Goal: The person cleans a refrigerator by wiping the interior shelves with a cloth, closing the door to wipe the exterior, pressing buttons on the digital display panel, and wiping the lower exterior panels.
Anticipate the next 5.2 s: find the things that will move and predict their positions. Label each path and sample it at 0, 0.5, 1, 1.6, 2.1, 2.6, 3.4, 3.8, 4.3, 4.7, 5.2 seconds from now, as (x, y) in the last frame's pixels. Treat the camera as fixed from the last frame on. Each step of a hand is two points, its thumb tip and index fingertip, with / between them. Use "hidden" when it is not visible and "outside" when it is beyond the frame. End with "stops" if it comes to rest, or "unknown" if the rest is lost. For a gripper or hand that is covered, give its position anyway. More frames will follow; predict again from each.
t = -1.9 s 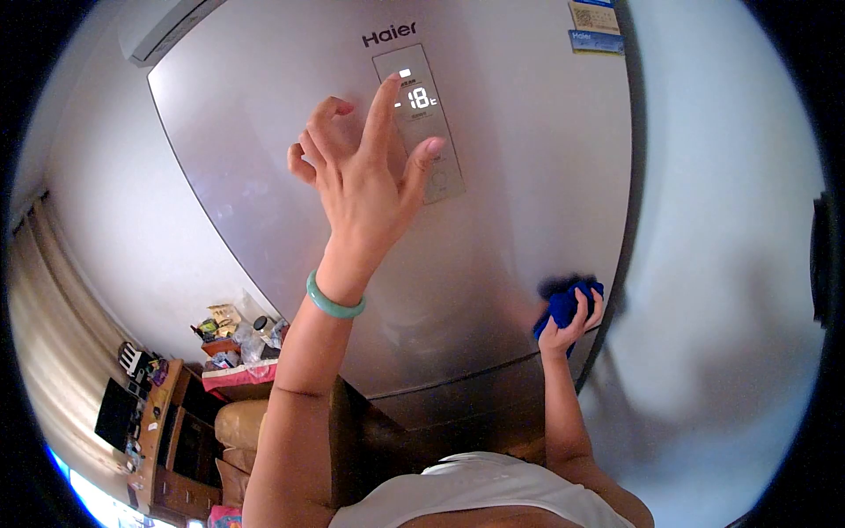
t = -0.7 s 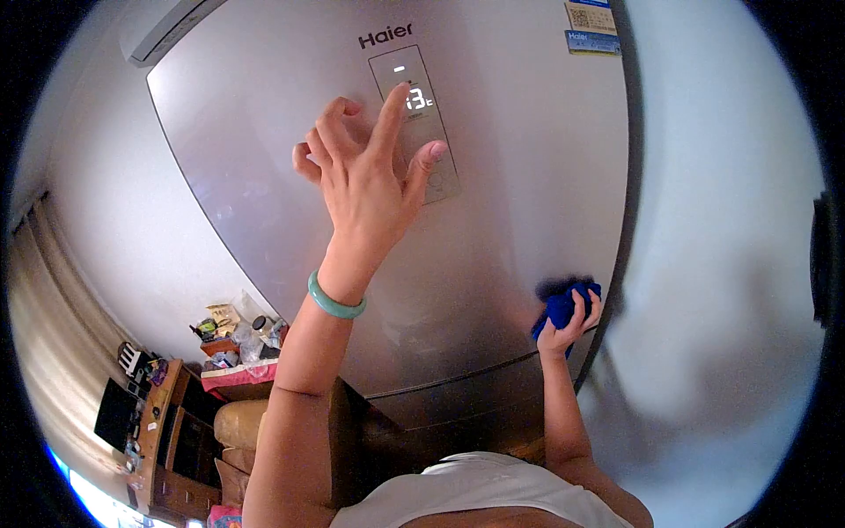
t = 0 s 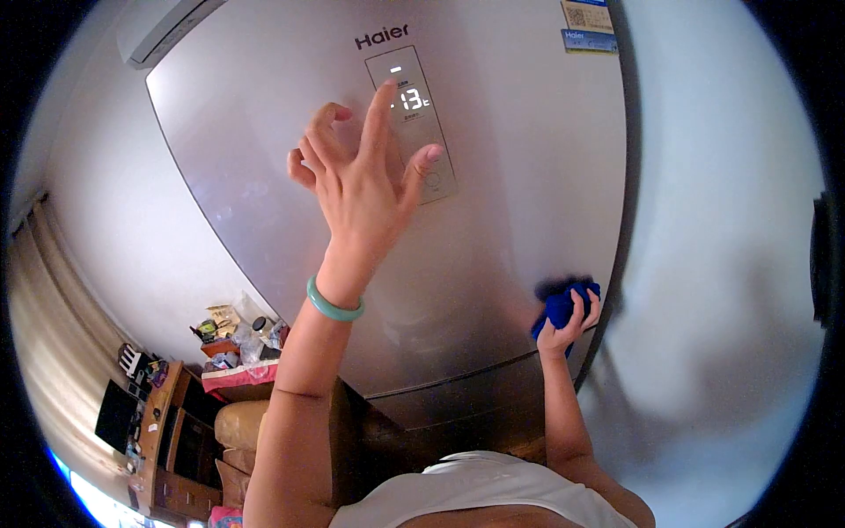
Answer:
blue cleaning cloth: (565, 306) (566, 307) (566, 307) (566, 308) (566, 309) (566, 309) (567, 308) (575, 303) (572, 288) stops
left hand: (438, 148)/(392, 93) (446, 183)/(410, 127) (442, 183)/(398, 122) (445, 180)/(408, 125) (448, 183)/(414, 129) (439, 180)/(411, 124) (445, 185)/(416, 126) (447, 199)/(414, 144) (439, 192)/(405, 138) (442, 184)/(409, 133) (446, 185)/(412, 135)

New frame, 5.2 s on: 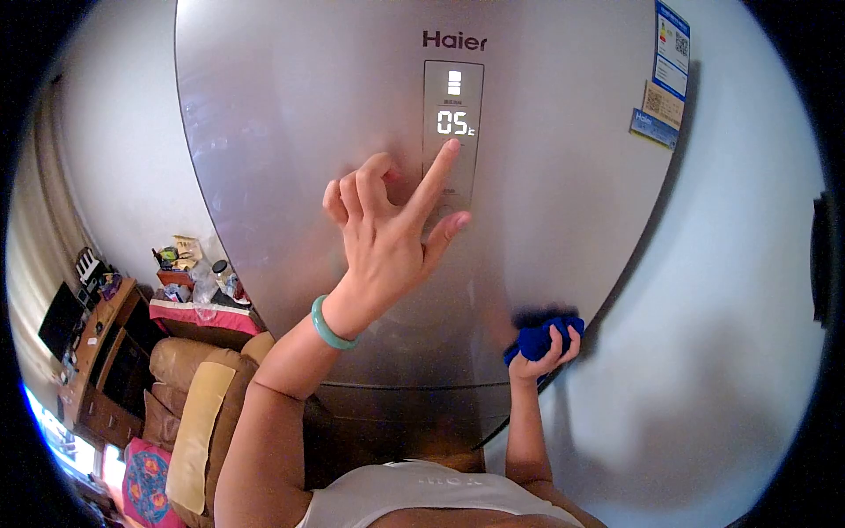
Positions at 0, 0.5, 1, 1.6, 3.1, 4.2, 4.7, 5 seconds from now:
blue cleaning cloth: (541, 339) (542, 341) (541, 341) (540, 342) (535, 345) (527, 352) stops
left hand: (466, 216)/(450, 152) (467, 221)/(446, 151) (467, 220)/(447, 150) (459, 218)/(442, 152) (394, 251)/(348, 217) (340, 330)/(298, 316) (341, 332)/(301, 319) (341, 334)/(308, 318)

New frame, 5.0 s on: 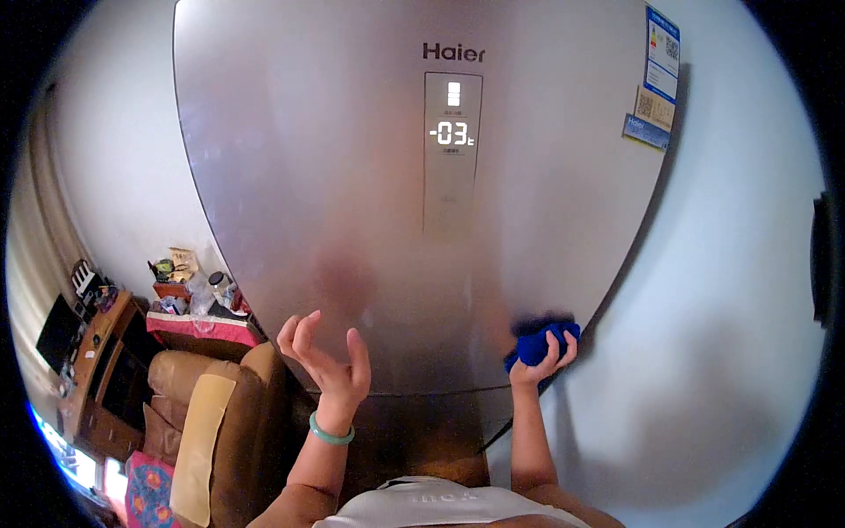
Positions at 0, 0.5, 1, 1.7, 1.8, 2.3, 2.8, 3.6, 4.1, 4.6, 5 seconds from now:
left hand: (348, 330)/(314, 312) (350, 335)/(321, 315) (348, 335)/(319, 314) (351, 335)/(321, 313) (350, 333)/(322, 312) (279, 327)/(240, 317) (239, 341)/(202, 333) (382, 298)/(378, 243) (439, 260)/(443, 216) (442, 241)/(447, 191) (450, 196)/(452, 141)

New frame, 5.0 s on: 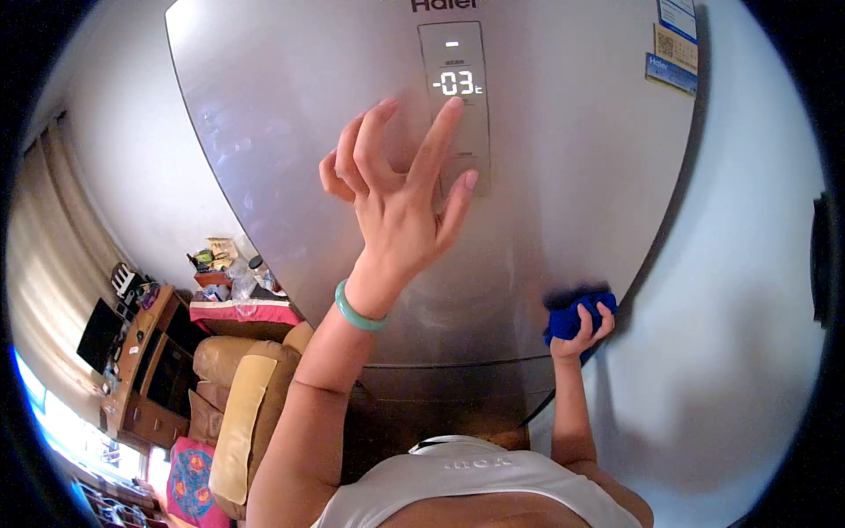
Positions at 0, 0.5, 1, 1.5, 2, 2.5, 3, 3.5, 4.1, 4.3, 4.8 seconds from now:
blue cleaning cloth: (576, 318) (575, 319) (576, 319) (575, 320) (593, 280) outside (259, 48) (396, 312) (469, 326) (615, 281) (494, 351)
left hand: (460, 172)/(455, 116) (431, 188)/(461, 118) (422, 194)/(449, 116) (425, 193)/(444, 121) (359, 259)/(342, 219) (304, 285)/(274, 251) (300, 301)/(274, 265) (313, 331)/(290, 298) (299, 322)/(291, 298) (290, 308)/(295, 287) (284, 298)/(299, 282)
right hand: (559, 316)/(580, 306) (559, 315)/(580, 306) (561, 315)/(580, 307) (560, 319)/(579, 309) (583, 270)/(609, 258) outside (232, 57)/(212, 44) (382, 323)/(361, 313) (457, 333)/(446, 326) (600, 276)/(629, 263) (484, 361)/(464, 359)

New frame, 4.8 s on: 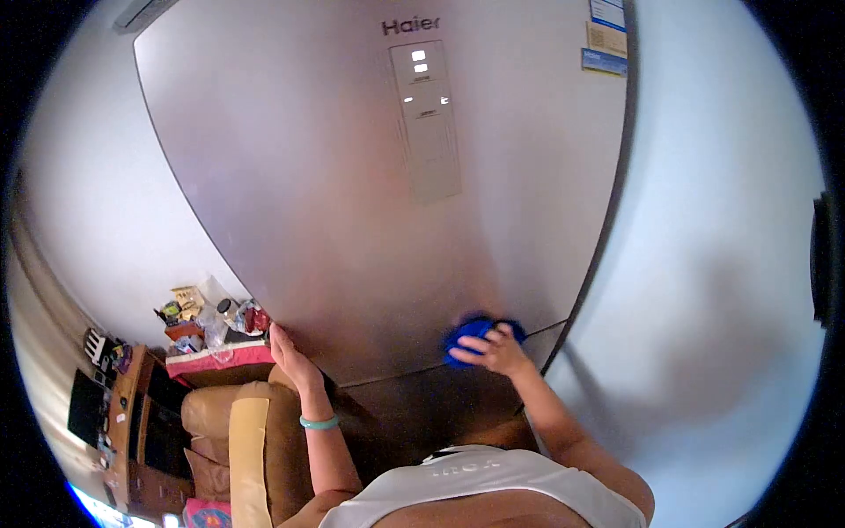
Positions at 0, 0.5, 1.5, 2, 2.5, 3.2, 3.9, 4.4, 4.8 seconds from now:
blue cleaning cloth: (479, 339) (455, 342) hidden hidden hidden (400, 342) (528, 267) (525, 304) (403, 381)
silver refrigerator door with digital display: (400, 185) (407, 184) (659, 210) (696, 240) (605, 236) (424, 214) (446, 266) stops
left hand: (271, 327)/(282, 310) (285, 330)/(293, 321) (367, 209)/(370, 173) (391, 202)/(387, 168) (299, 461)/(293, 416) (289, 354)/(279, 325) (277, 317)/(277, 303) (278, 342)/(263, 325) (308, 419)/(301, 410)
right hand: (472, 350)/(454, 353) (465, 351)/(456, 328) (508, 409)/(538, 389) (504, 415)/(534, 396) (490, 412)/(516, 394) (396, 341)/(392, 328) (519, 265)/(545, 248) (503, 306)/(511, 294) (395, 386)/(378, 386)

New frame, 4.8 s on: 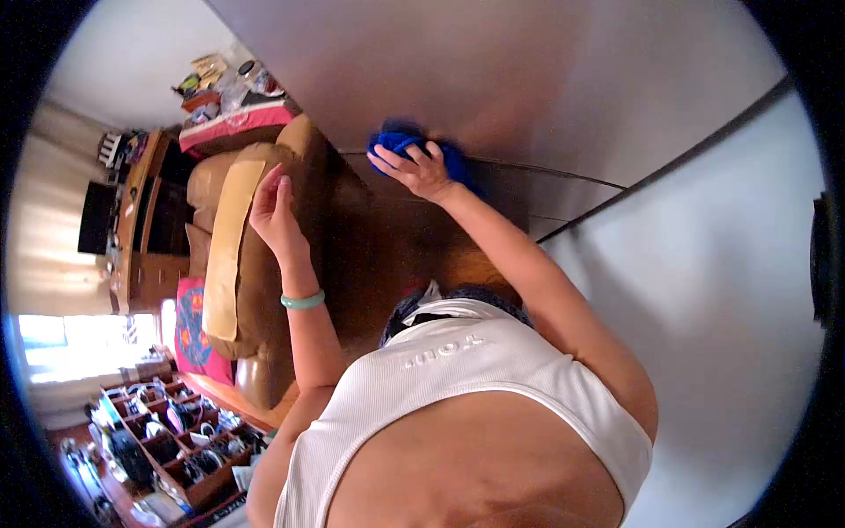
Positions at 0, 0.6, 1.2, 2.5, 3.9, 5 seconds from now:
blue cleaning cloth: (415, 156) (375, 157) (371, 163) (445, 170) (487, 207) (357, 228)
left hand: (283, 178)/(278, 167) (286, 283)/(282, 275) (286, 294)/(284, 286) (314, 304)/(314, 300) (347, 303)/(348, 299) (275, 252)/(282, 240)
right hand: (403, 160)/(381, 154) (375, 172)/(354, 168) (371, 178)/(352, 174) (441, 190)/(438, 186) (473, 221)/(467, 218) (366, 212)/(348, 212)

